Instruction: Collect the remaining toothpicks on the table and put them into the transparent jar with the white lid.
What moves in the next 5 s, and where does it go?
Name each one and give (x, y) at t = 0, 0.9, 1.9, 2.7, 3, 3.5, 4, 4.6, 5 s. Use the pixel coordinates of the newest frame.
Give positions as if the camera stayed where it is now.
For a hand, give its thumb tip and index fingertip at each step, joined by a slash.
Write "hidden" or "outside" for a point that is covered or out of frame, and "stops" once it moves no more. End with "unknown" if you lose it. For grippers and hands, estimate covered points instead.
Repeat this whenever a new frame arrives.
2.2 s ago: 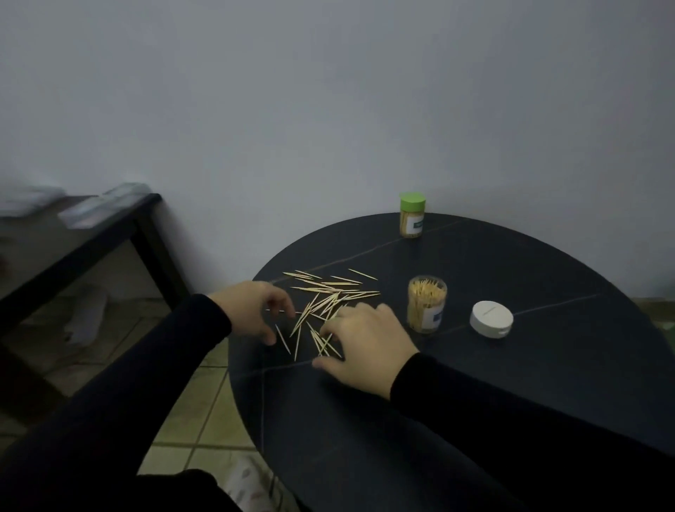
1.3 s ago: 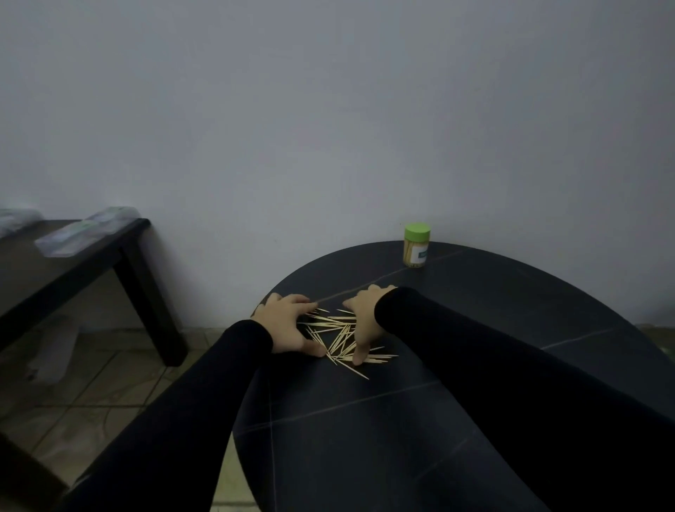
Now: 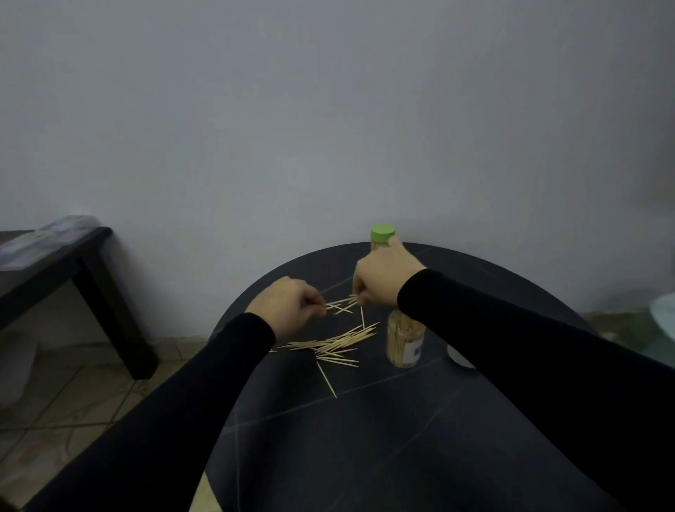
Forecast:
bunch of wooden toothpicks: (342, 304) (409, 297) (420, 322) hidden hidden hidden hidden hidden hidden
bunch of wooden toothpicks: hidden hidden hidden (361, 331) (362, 332) (347, 336) (356, 334) (356, 293) (385, 308)
left hand: (326, 305)/(325, 305) (406, 302)/(409, 292) (395, 287)/(404, 277) (367, 310)/(368, 306) (375, 322)/(375, 320) (359, 343)/(342, 316) (354, 325)/(349, 328) (354, 296)/(357, 301) (386, 314)/(388, 313)
right hand: (351, 293)/(355, 285) (410, 306)/(403, 295) (414, 345)/(423, 322) (397, 338)/(410, 316) (394, 339)/(409, 316) (384, 348)/(399, 323) stops

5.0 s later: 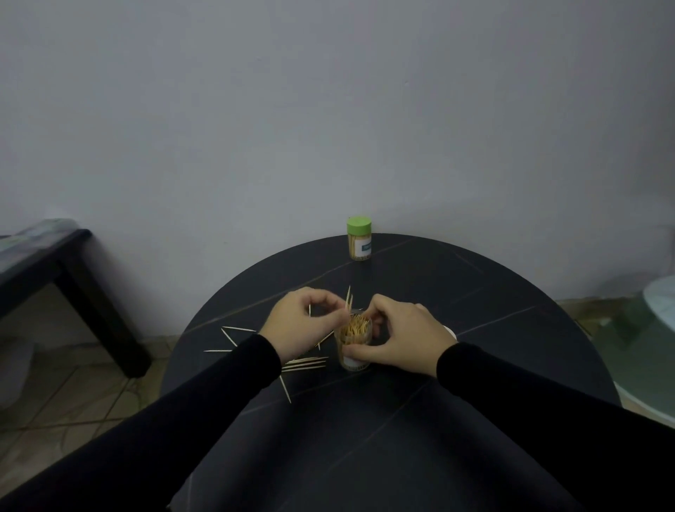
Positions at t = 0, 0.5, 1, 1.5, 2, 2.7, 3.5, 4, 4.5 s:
bunch of wooden toothpicks: (348, 304) (356, 325) hidden hidden hidden hidden hidden hidden hidden
bunch of wooden toothpicks: hidden hidden (336, 314) (313, 295) (316, 324) (331, 309) (351, 313) (362, 328) (364, 328)
left hand: (349, 310)/(350, 309) (339, 328)/(350, 317) (343, 307)/(342, 309) (307, 292)/(305, 299) (314, 315)/(319, 316) (333, 310)/(331, 315) (352, 316)/(353, 309) (362, 332)/(367, 302) (359, 344)/(368, 311)

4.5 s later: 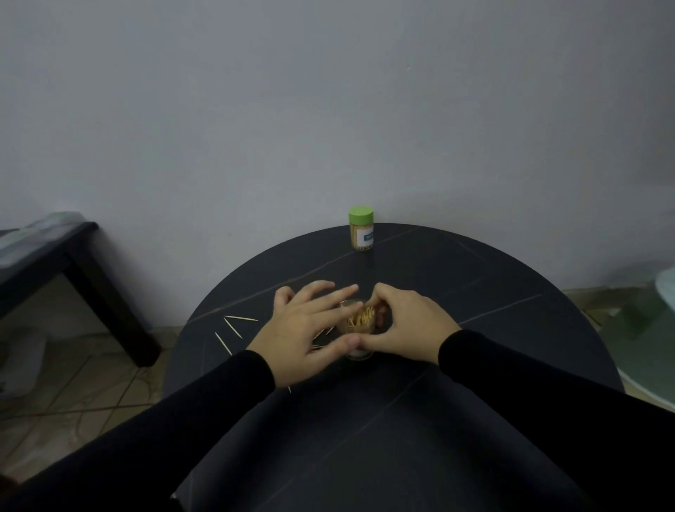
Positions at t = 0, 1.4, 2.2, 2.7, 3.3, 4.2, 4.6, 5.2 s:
bunch of wooden toothpicks: (234, 325) (274, 304) (338, 316) (340, 312) (358, 276) (359, 295) (375, 305) (371, 314)
left hand: (357, 333)/(367, 300) (273, 300)/(271, 302) (334, 311)/(332, 313) (330, 308)/(326, 318) (354, 255)/(363, 251) (351, 281)/(360, 280) (375, 305)/(375, 305) (365, 320)/(373, 295)
right hand: (345, 339)/(366, 311) (333, 339)/(361, 315) (351, 336)/(379, 313) stops

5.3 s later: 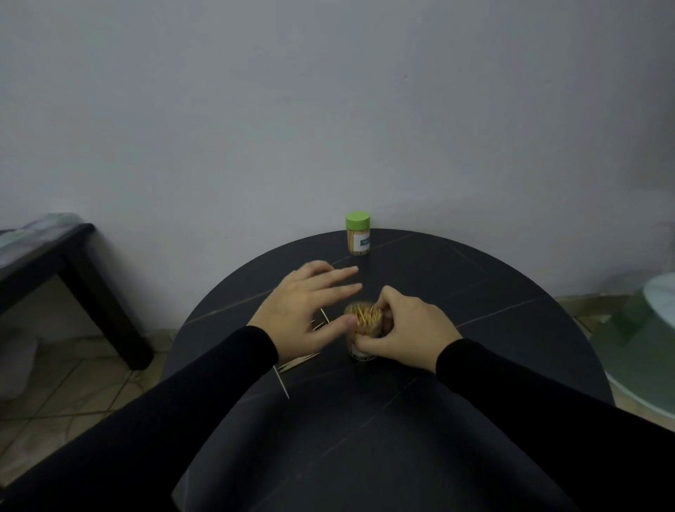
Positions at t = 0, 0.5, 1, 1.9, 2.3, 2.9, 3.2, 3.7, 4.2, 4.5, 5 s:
bunch of wooden toothpicks: (323, 328) (323, 328) (346, 319) (356, 263) (369, 308) (365, 319) hidden hidden hidden hidden hidden
bunch of wooden toothpicks: hidden hidden hidden (311, 364) (311, 364) (311, 364) (311, 364) (320, 342) (325, 313) (338, 261) (366, 291)
left hand: (355, 315)/(361, 287) (337, 305)/(316, 291) (341, 305)/(338, 310) (353, 259)/(368, 259) (361, 308)/(362, 295) (361, 333)/(371, 303) (320, 377)/(314, 299) (330, 333)/(335, 326) (326, 308)/(325, 309) (339, 262)/(342, 270) (370, 290)/(373, 292)

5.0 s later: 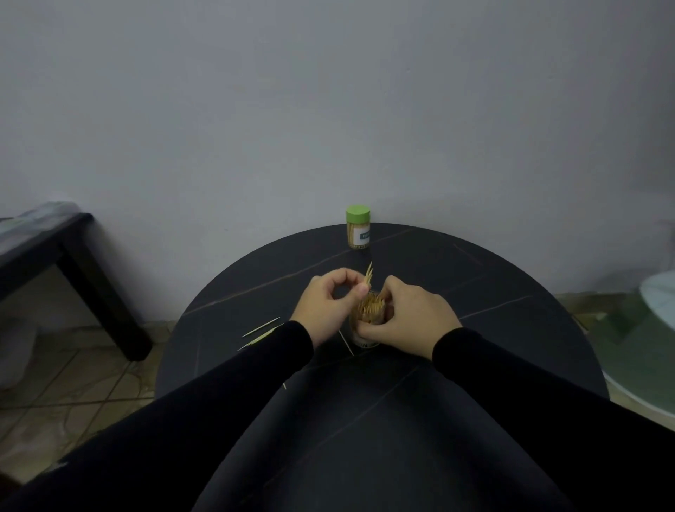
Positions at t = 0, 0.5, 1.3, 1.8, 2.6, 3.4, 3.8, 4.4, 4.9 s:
bunch of wooden toothpicks: (367, 280) (374, 307) hidden hidden hidden hidden hidden hidden hidden
bunch of wooden toothpicks: (259, 334) (259, 334) (259, 334) (276, 344) (310, 285) (367, 307) (365, 307) hidden hidden
bunch of wooden toothpicks: (319, 331) (319, 331) (319, 331) (319, 331) (319, 331) (319, 331) (319, 331) (330, 327) (346, 264)
left hand: (370, 282)/(373, 285) (363, 310)/(381, 284) (282, 348)/(279, 301) (278, 354)/(282, 338) (307, 289)/(306, 291) (357, 319)/(371, 299) (336, 295)/(339, 274) (332, 321)/(315, 331) (347, 249)/(350, 265)

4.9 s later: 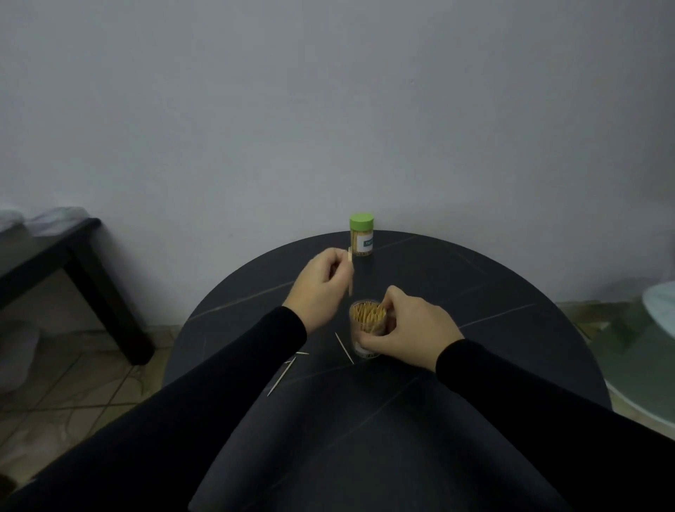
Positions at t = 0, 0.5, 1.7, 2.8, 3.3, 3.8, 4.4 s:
bunch of wooden toothpicks: (350, 271) (373, 315) hidden hidden hidden hidden hidden
wooden toothpick: (344, 348) (344, 348) (344, 348) (295, 362) (313, 297) (371, 297) (366, 314)
left hand: (352, 256)/(355, 272) (355, 318)/(375, 282) (336, 297)/(337, 296) (301, 360)/(295, 360) (318, 279)/(318, 287) (374, 298)/(369, 299) (366, 307)/(367, 310)

